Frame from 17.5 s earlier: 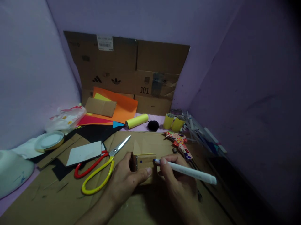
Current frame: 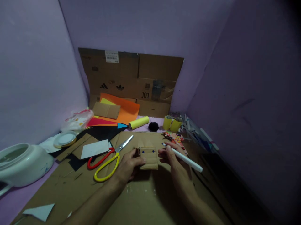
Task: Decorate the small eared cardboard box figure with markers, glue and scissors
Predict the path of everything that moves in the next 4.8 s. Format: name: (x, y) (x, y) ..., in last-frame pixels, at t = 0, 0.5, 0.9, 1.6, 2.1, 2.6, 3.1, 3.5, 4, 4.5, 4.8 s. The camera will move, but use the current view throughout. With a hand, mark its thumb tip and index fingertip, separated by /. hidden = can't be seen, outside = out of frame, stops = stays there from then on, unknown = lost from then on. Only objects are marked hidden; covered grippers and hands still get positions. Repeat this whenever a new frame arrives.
right hand: (168, 145)/(165, 145) (169, 147)/(166, 156) (166, 148)/(165, 156) (164, 150)/(166, 158) (163, 151)/(165, 159) (164, 151)/(165, 159) (164, 151)/(165, 158) (164, 151)/(165, 158) (168, 149)/(169, 157) (163, 151)/(165, 158) (164, 151)/(164, 157)

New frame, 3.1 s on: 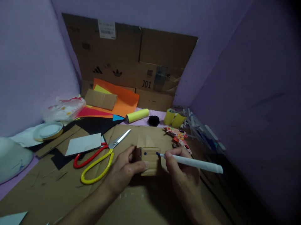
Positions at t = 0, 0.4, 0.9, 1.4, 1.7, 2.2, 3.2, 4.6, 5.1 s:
small eared cardboard box figure: (150, 160) (149, 160) (149, 160) (149, 160) (149, 160) (150, 160) (149, 160) (142, 151) (142, 148)
white marker with blue tip: (190, 161) (191, 162) (199, 165) (191, 163) (191, 163) (191, 163) (194, 164) (226, 160) (184, 217)
white marker cap: hidden hidden hidden hidden hidden hidden hidden (121, 155) (123, 165)
left hand: (150, 162)/(149, 150) (149, 163)/(149, 150) (149, 163)/(148, 151) (149, 162)/(149, 150) (150, 163)/(149, 149) (149, 163)/(149, 152) (149, 163)/(148, 148) (138, 153)/(127, 129) (124, 158)/(121, 152)
right hand: (167, 151)/(167, 160) (168, 151)/(168, 160) (173, 150)/(173, 159) (166, 152)/(167, 160) (167, 152)/(167, 159) (166, 152)/(166, 159) (168, 150)/(168, 157) (210, 139)/(185, 137) (158, 193)/(155, 198)

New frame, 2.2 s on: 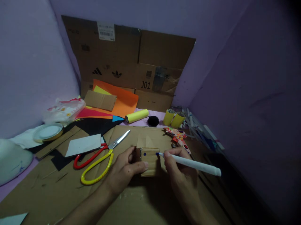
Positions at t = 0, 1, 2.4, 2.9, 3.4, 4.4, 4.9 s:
small eared cardboard box figure: (149, 161) (148, 161) (141, 151) (142, 149) stops
white marker with blue tip: (190, 163) (192, 164) (224, 159) (183, 216) (168, 218) (169, 197) (215, 124)
white marker cap: hidden hidden (121, 156) (122, 165) (133, 177) (135, 178) (210, 115)
left hand: (149, 163)/(148, 152) (149, 163)/(148, 149) (137, 153)/(126, 129) (124, 158)/(121, 153) (132, 162)/(131, 163) (141, 186)/(138, 157) unknown
right hand: (165, 152)/(166, 159) (167, 151)/(167, 158) (207, 139)/(184, 137) (158, 193)/(155, 197) (148, 198)/(147, 203) (156, 187)/(153, 187) (207, 124)/(205, 120)

